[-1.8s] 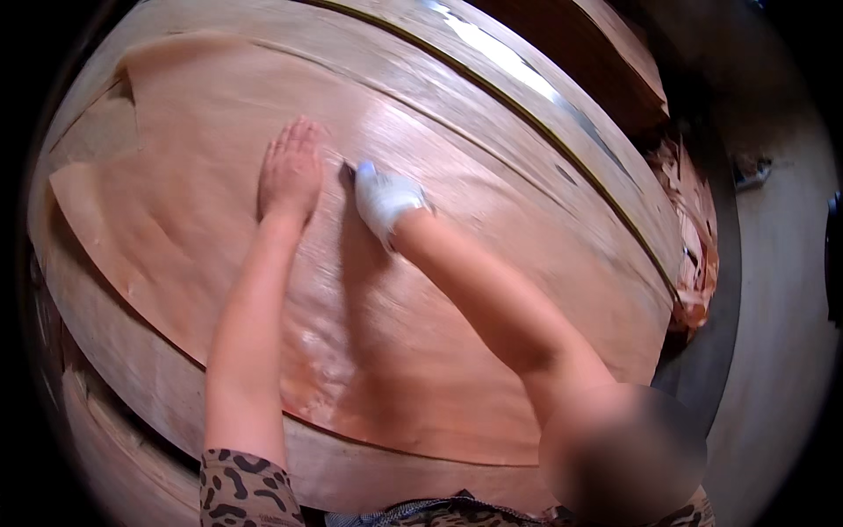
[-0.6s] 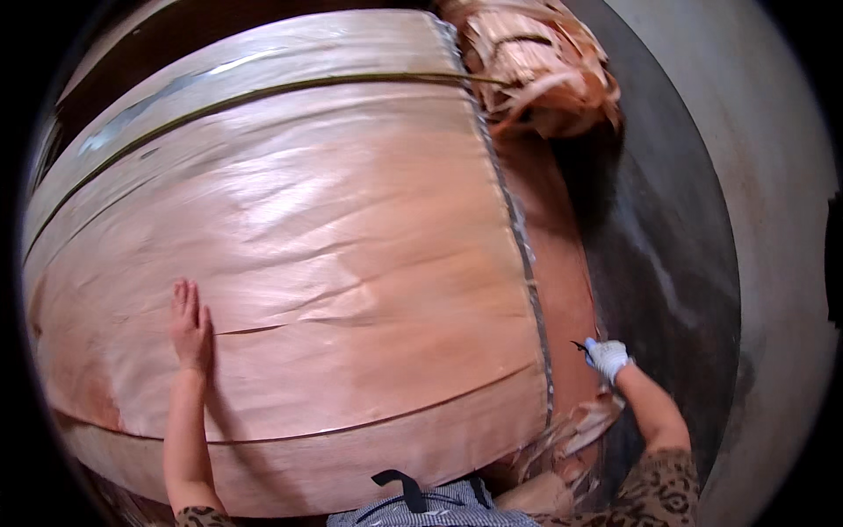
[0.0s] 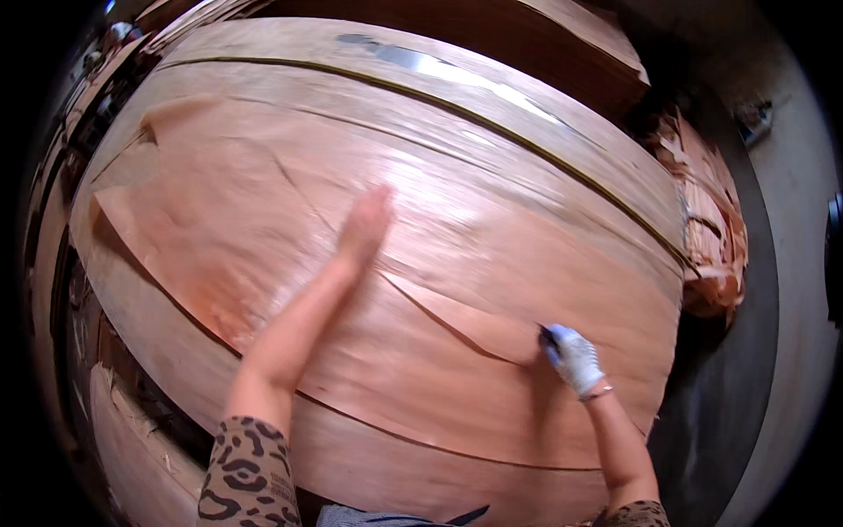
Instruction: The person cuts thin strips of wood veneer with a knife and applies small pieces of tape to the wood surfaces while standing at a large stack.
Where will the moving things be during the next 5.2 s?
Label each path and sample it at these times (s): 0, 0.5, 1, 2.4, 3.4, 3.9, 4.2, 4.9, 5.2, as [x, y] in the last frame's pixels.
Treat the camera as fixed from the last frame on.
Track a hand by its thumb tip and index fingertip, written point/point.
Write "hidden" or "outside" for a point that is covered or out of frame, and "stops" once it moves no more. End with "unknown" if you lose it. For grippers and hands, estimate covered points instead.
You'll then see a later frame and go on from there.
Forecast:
black utility knife: [548, 337] [304, 152] [510, 215] [678, 313] [546, 327] [542, 328] [543, 328] [538, 323] [542, 316]
large pink wood veneer piece: [310, 329] [310, 329] [310, 329] [310, 329] [310, 329] [378, 301] [392, 299] [332, 310] [286, 295]
left hand: [392, 213]/[391, 193] [300, 169]/[281, 130] [293, 171]/[292, 144] [473, 220]/[475, 206] [476, 201]/[474, 187] [466, 192]/[465, 188] [521, 218]/[522, 207] [291, 58]/[292, 44] unknown
right hand: [547, 342]/[548, 334] [312, 157]/[316, 154] [517, 222]/[525, 226] [669, 321]/[676, 308] [548, 341]/[548, 328] [547, 342]/[547, 327] [548, 341]/[549, 328] [545, 338]/[546, 325] [544, 332]/[545, 319]

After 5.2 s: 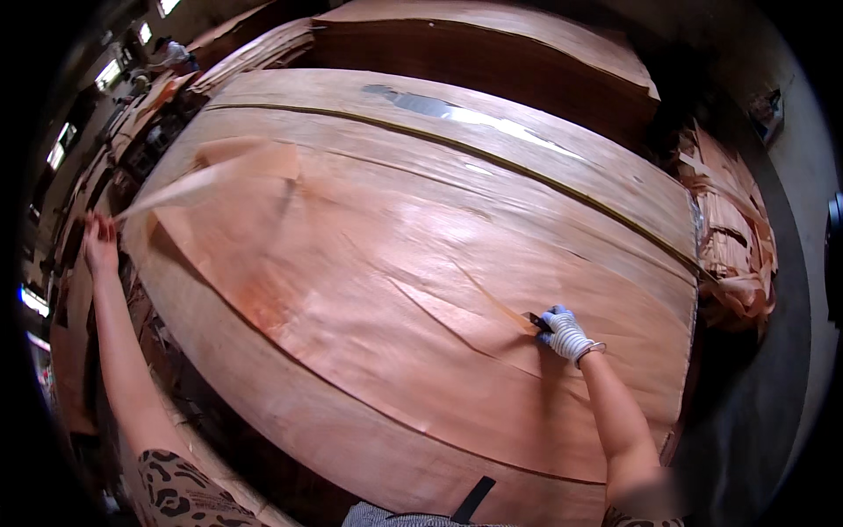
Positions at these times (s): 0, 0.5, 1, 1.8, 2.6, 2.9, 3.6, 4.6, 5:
black utility knife: [539, 323] [539, 314] [420, 275] [324, 464] [422, 496] [402, 497] outside outside [716, 468]
large pink wood veneer piece: [316, 300] [322, 304] [327, 276] [285, 346] [255, 56] [282, 88] [332, 113] stops
left hand: [93, 220]/[92, 209] [158, 445]/[154, 438] [213, 473]/[214, 469] [250, 302]/[264, 301] [198, 35]/[207, 41] [245, 107]/[238, 97] [482, 525]/[509, 518] [677, 448]/[677, 442] [674, 378]/[671, 369]
right hand: [541, 338]/[542, 325] [537, 324]/[539, 315] [423, 290]/[428, 269] [329, 466]/[323, 443] [410, 489]/[411, 480] [390, 494]/[399, 483] outside outside [713, 471]/[713, 467]

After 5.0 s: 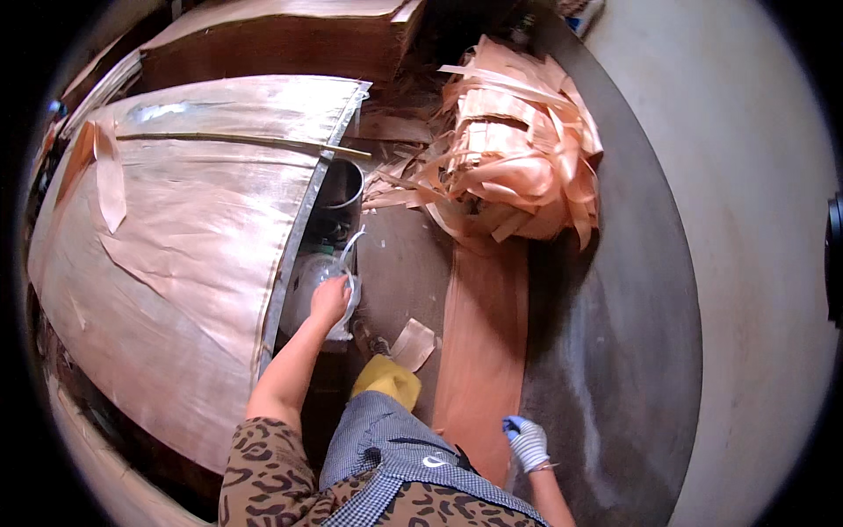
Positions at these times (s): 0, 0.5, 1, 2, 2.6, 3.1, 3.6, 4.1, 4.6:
black utility knife: [511, 426] [476, 292] [420, 220] [389, 169] [441, 192] [401, 193] [366, 194] [378, 206] [358, 178]
white tape strip: [350, 250] [372, 247] [396, 217] [360, 170] [377, 189] [354, 200] [349, 192] [337, 199] [337, 173]
left hand: [348, 291]/[344, 281] [414, 267]/[408, 264] [402, 243]/[400, 249] [370, 222]/[344, 215] [353, 214]/[349, 212] [358, 218]/[359, 217] [358, 218]/[354, 217] [350, 251]/[348, 250] [368, 203]/[375, 214]
right hand: [503, 430]/[505, 423] [478, 302]/[465, 285] [428, 223]/[413, 220] [384, 179]/[384, 179] [438, 202]/[435, 199] [380, 198]/[384, 197] [358, 205]/[360, 205] [348, 202]/[357, 205] [344, 177]/[339, 188]

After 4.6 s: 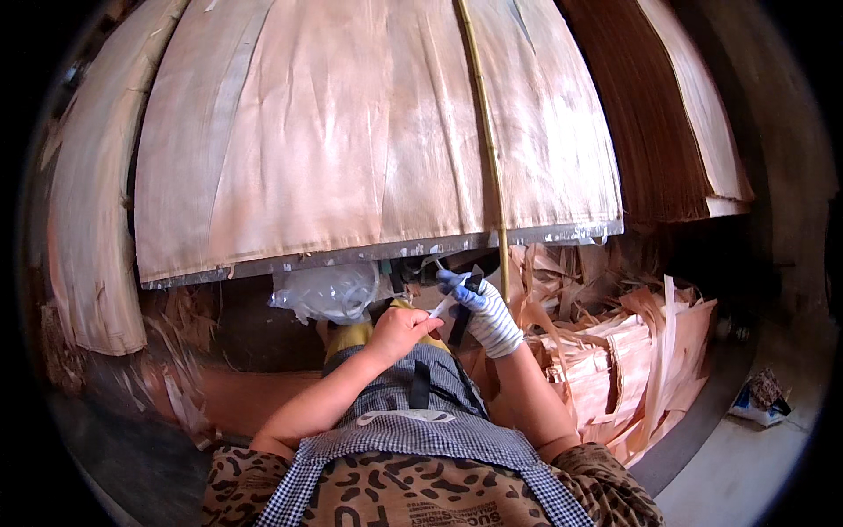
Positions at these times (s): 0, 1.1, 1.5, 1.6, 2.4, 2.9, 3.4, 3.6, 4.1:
black utility knife: [466, 306] [422, 113] [453, 90] [427, 100] [253, 244] [277, 147] [260, 181] [267, 183] [284, 213]
white tape strip: [444, 303] [441, 193] [464, 190] [454, 200] [258, 276] [302, 215] [253, 195] [258, 196] [297, 229]
left hand: [440, 324]/[432, 333] [372, 166]/[368, 144] [391, 126]/[388, 110] [377, 129]/[372, 113] [230, 269]/[226, 245] [246, 165]/[251, 146] [131, 236]/[129, 215] [103, 224]/[102, 202] unknown
right hand: [461, 287]/[450, 279] [413, 119]/[415, 124] [429, 98]/[430, 99] [420, 107]/[419, 108] [249, 240]/[256, 232] [275, 143]/[287, 140] [255, 187]/[260, 181] [263, 191]/[266, 186] [282, 209]/[284, 207]

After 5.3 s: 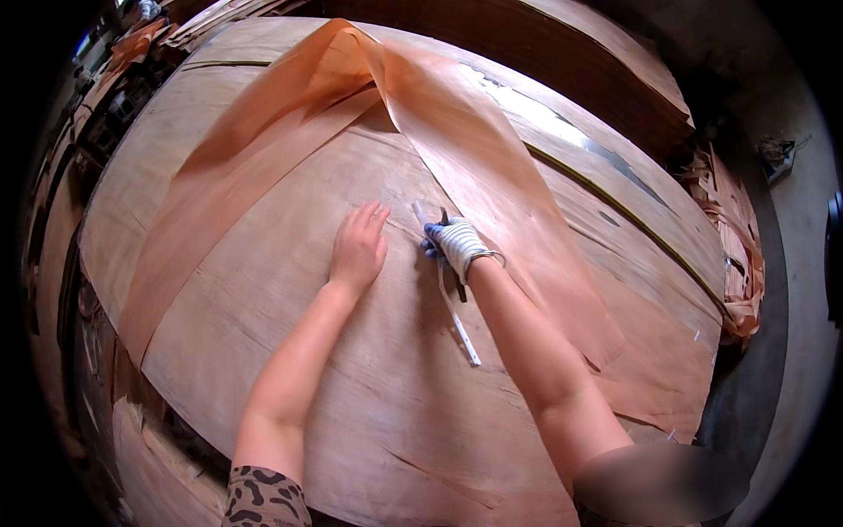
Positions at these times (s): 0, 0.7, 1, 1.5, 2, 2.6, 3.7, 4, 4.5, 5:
black utility knife: [453, 254] [513, 353] [530, 351] [576, 434] [641, 372] [656, 320] [628, 409] [610, 423] [572, 505] [569, 506]
white tape strip: [448, 300] [486, 357] [525, 386] [601, 419] [650, 386] [657, 324] [637, 400] [621, 412] stops
left hand: [376, 241]/[381, 217] [460, 305]/[477, 277] [466, 340]/[484, 318] [572, 424]/[589, 406] [612, 346]/[625, 325] [620, 306]/[630, 293] [579, 383]/[599, 366] [596, 419]/[610, 400] [577, 417]/[592, 388] [568, 493]/[587, 475]
right hand: [417, 228]/[418, 238] [493, 319]/[491, 327] [524, 352]/[523, 357] [578, 413]/[573, 421] [642, 358]/[639, 359] [649, 317]/[648, 320] [621, 391]/[621, 403] [605, 418]/[607, 427] [569, 499]/[569, 503] [570, 508]/[570, 506]

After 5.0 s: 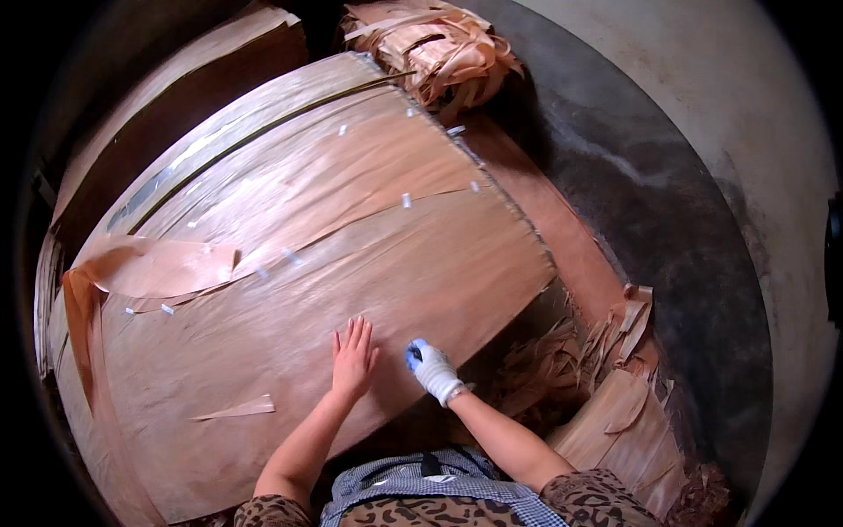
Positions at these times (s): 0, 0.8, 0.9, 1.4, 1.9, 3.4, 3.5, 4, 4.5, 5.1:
black utility knife: [415, 353] [611, 285] [627, 274] [626, 200] [550, 112] [357, 37] [347, 31] [290, 51] [239, 77] [139, 165]
long bamboo stick: [244, 141] [244, 141] [244, 141] [244, 141] [244, 141] [251, 68] [243, 57] [223, 23] [194, 29] hidden
left hand: [378, 346]/[367, 318] [372, 355]/[360, 337] [380, 341]/[368, 331] [510, 197]/[504, 184] [461, 140]/[450, 132] [349, 75]/[336, 78] [340, 80]/[327, 84] [328, 96]/[316, 101] [344, 93]/[332, 100] [273, 95]/[271, 99]
right hand: [417, 354]/[421, 351] [606, 287]/[602, 282] [623, 276]/[619, 272] [621, 202]/[617, 201] [550, 112]/[547, 110] [356, 41]/[354, 41] [345, 36]/[343, 36] [302, 3]/[301, 2] [240, 77]/[236, 81] [133, 172]/[133, 181]

